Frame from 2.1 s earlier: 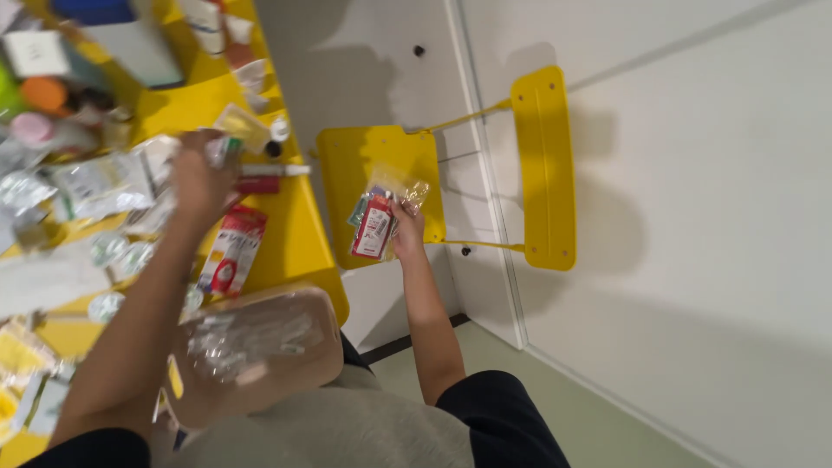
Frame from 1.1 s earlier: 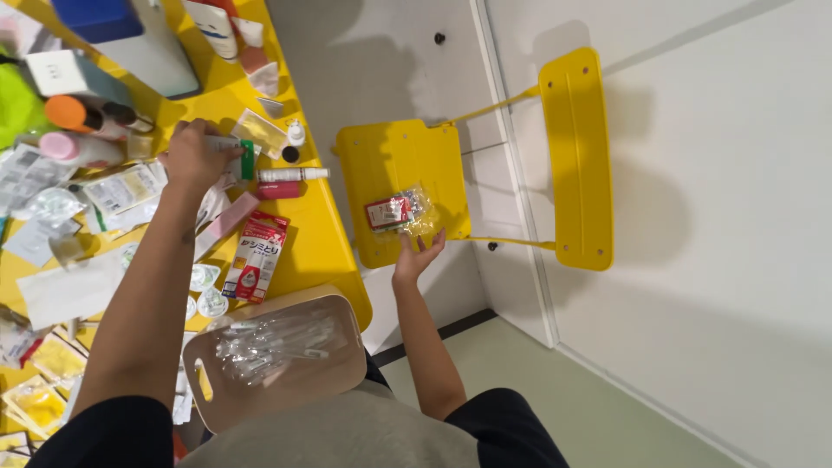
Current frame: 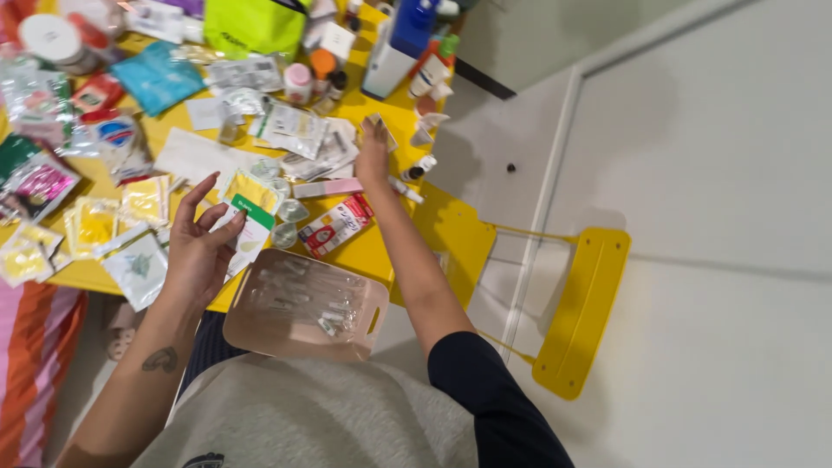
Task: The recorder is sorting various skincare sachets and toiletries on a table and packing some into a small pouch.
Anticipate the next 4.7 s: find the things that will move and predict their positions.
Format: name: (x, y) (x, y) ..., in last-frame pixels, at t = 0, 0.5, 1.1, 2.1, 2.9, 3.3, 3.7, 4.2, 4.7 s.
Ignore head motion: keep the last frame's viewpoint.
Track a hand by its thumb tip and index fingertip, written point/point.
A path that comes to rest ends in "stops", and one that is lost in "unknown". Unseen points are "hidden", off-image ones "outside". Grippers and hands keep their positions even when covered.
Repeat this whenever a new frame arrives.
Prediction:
white packet with green stripe: (247, 224) (211, 265) (141, 322) (95, 344) (117, 354) (166, 345) (170, 340) (146, 315) (42, 353)
slim gold sachet: (382, 133) (378, 118) (405, 125) (145, 221) (181, 232) (256, 208) (233, 218) (148, 251) (180, 208)
gold Olive Well sachet with silver border: (254, 192) (254, 192) (254, 192) (254, 192) (254, 192) (254, 192) (254, 192) (115, 289) (20, 319)
left hand: (239, 222)/(215, 180) (214, 260)/(189, 224) (148, 314)/(115, 279) (110, 340)/(41, 289) (127, 349)/(101, 303) (162, 336)/(165, 270) (173, 331)/(175, 280) (122, 298)/(133, 293) (32, 349)/(30, 316)
right hand: (369, 146)/(372, 119) (372, 132)/(396, 120) (391, 140)/(395, 138) (130, 240)/(116, 226) (184, 250)/(179, 240) (250, 225)/(256, 213) (233, 236)/(236, 221) (157, 261)/(157, 249) (184, 219)/(187, 201)

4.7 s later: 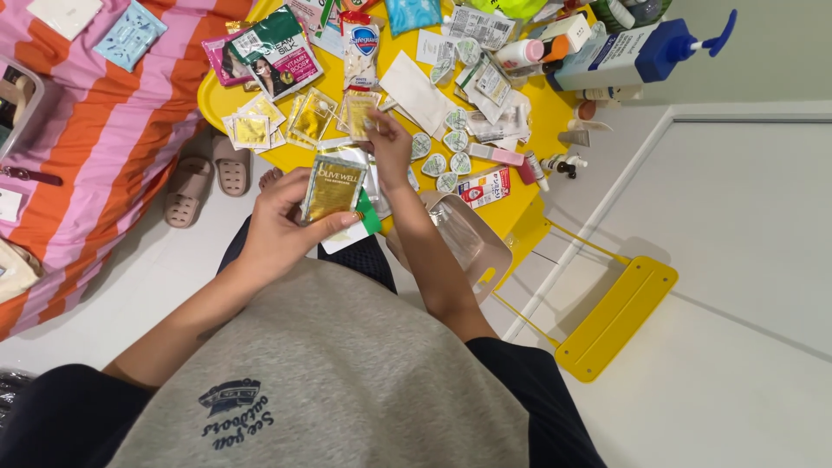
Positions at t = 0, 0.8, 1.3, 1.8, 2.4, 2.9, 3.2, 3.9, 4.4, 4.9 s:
white packet with green stripe: (354, 226) (338, 240) (334, 240) (333, 220) (342, 154) (347, 81) (333, 71) (372, 138) (431, 180) (517, 259)
gold Olive Well sachet with silver border: (334, 190) (324, 207) (322, 207) (317, 188) (338, 116) (379, 49) (383, 61) stops
Safeguard pouch: (361, 49) (361, 49) (361, 49) (395, 46) (410, 48) (415, 64) stops
left hand: (350, 220)/(347, 191) (339, 225)/(335, 210) (336, 223)/(333, 209) (327, 201)/(328, 191) (342, 129)/(332, 119) (375, 61)/(361, 29) (344, 59)/(341, 41) (368, 115)/(371, 108) (436, 175)/(438, 164) (500, 197)/(501, 186)
right hand: (367, 127)/(372, 110) (357, 130)/(372, 98) (340, 60)/(385, 31) (383, 66)/(408, 34) (404, 52)/(424, 40) (493, 95)/(507, 78) (495, 121)/(509, 106) (397, 145)/(396, 135) (453, 194)/(458, 184) (520, 268)/(525, 265)

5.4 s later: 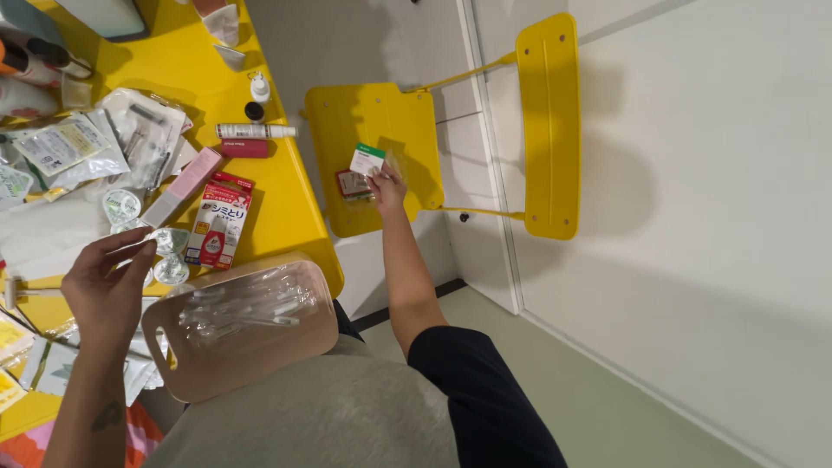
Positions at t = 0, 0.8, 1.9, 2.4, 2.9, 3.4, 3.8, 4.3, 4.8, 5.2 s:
white packet with green stripe: (368, 160) (350, 145) stops
slim white tube: (255, 130) (262, 122) (171, 37) (161, 23) stops
dark pink lip tint tube: (244, 148) (244, 148) (248, 166) (250, 163) (178, 84) (173, 70) stops
long white and clear sealed packets: (137, 126) (137, 126) (137, 126) (137, 126) (140, 128) (42, 189) outside (39, 335) outside outside
left hand: (150, 247)/(139, 236) (194, 202)/(178, 175) (189, 52)/(163, 27) (184, 86)/(167, 62) (165, 140)/(116, 115) (73, 180)/(50, 173) outside (15, 310)/(43, 296) outside outside
right hand: (375, 175)/(381, 164) (282, 130)/(292, 107) (262, 179)/(239, 162) (248, 168)/(235, 142) (167, 87)/(158, 55) (180, 125)/(146, 100) (183, 159)/(167, 146) (176, 217)/(155, 201) (37, 200)/outside (9, 169)/outside

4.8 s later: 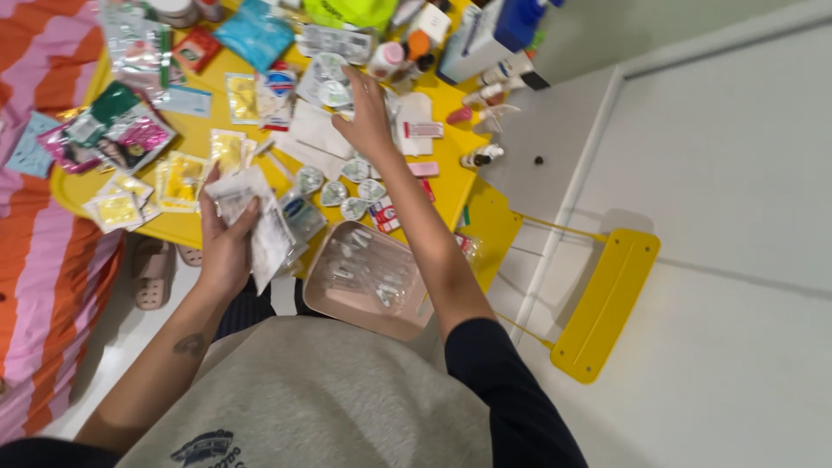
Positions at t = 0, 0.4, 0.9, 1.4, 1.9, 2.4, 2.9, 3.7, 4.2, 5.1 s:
long white and clear sealed packets: (254, 221) (167, 245) (196, 230) (225, 218) (229, 222) (247, 221) (247, 225) (216, 222) (228, 223) (235, 220)
small foil-lidded pod: (328, 66) hidden hidden hidden (339, 76) (411, 121) (357, 87) (332, 181) (360, 188) (353, 189)
small foil-lidded pod: (334, 94) (334, 94) (334, 94) hidden hidden hidden hidden (349, 177) (373, 190) (377, 190)
left hand: (256, 205)/(230, 170) (167, 231)/(100, 201) (200, 219)/(141, 177) (226, 208)/(201, 176) (219, 216)/(211, 193) (241, 214)/(231, 190) (244, 219)/(231, 194) (222, 213)/(207, 191) (231, 212)/(214, 189) (236, 210)/(219, 188)
right hand: (337, 117)/(348, 70) (322, 88)/(337, 46) (327, 94)/(333, 53) (324, 71)/(319, 52) (337, 77)/(335, 65) (396, 92)/(390, 83) (344, 90)/(353, 74) (337, 190)/(325, 173) (367, 205)/(363, 188) (362, 163)/(361, 143)

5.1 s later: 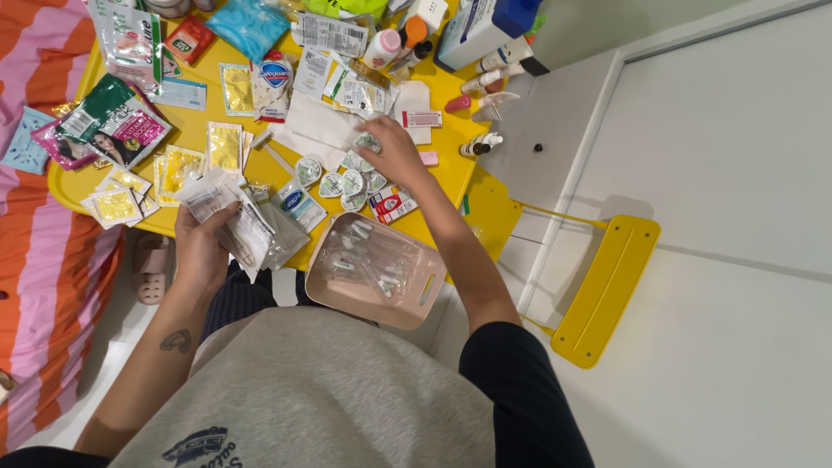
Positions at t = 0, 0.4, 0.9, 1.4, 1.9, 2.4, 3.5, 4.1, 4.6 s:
long white and clear sealed packets: (231, 217) (229, 217) (218, 215) (208, 210) (211, 202) (335, 196) (319, 189) (160, 223) (97, 199)
white printed sachet: (312, 73) (312, 73) (312, 73) (296, 66) (303, 68) (506, 237) hidden hidden hidden
grey printed long packet: (333, 34) (333, 34) (333, 34) (333, 34) (333, 34) (333, 34) (333, 34) (313, 34) (295, 35)
left hand: (232, 207)/(214, 185) (231, 206)/(212, 183) (219, 203)/(201, 179) (209, 198)/(196, 177) (214, 188)/(201, 167) (346, 187)/(345, 166) (324, 184)/(317, 161) (158, 212)/(141, 193) (88, 183)/(73, 162)
right hand: (358, 156)/(356, 135) (307, 139)/(311, 96) (300, 84)/(323, 57) (296, 90)/(323, 46) (312, 86)/(326, 81) (491, 252)/(503, 243) (465, 202)/(477, 192) (334, 33)/(328, 17) (302, 42)/(304, 30)

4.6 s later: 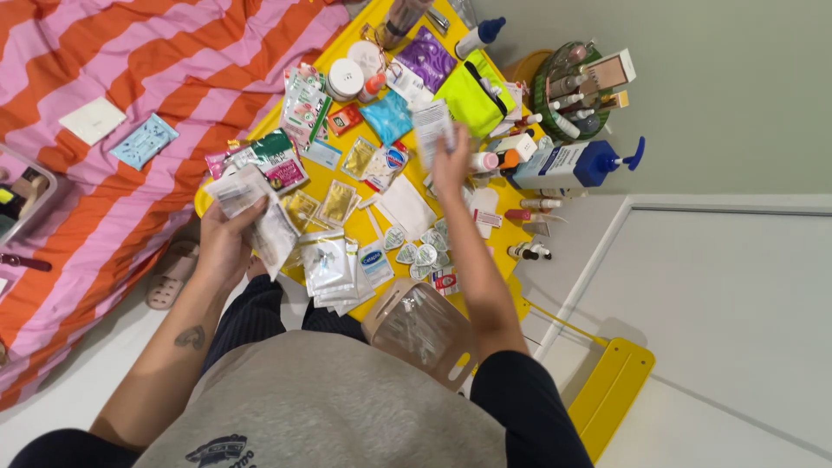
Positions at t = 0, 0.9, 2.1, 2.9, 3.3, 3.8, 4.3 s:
long white and clear sealed packets: (256, 214) (274, 112) (263, 134) (343, 214) (344, 248) (334, 304) (297, 316)
grey printed long packet: (433, 130) (282, 110) hidden hidden hidden hidden hidden
yellow sachet with white printed back: (456, 192) (456, 192) (456, 192) (456, 192) (458, 192) (371, 284) (337, 281)
small white sachet: hidden (450, 147) hidden hidden (476, 176) (396, 298) (377, 311)
left hand: (259, 201)/(249, 180) (277, 96)/(284, 88) (269, 120)/(266, 104) (346, 201)/(341, 184) (350, 238)/(326, 197) (336, 273)/(346, 277) (315, 294)/(310, 290)
right hand: (434, 136)/(439, 128) (325, 126)/(341, 114) (461, 142)/(461, 137) (452, 199)/(461, 191) (465, 203)/(468, 190) (394, 300)/(394, 286) (381, 308)/(371, 308)

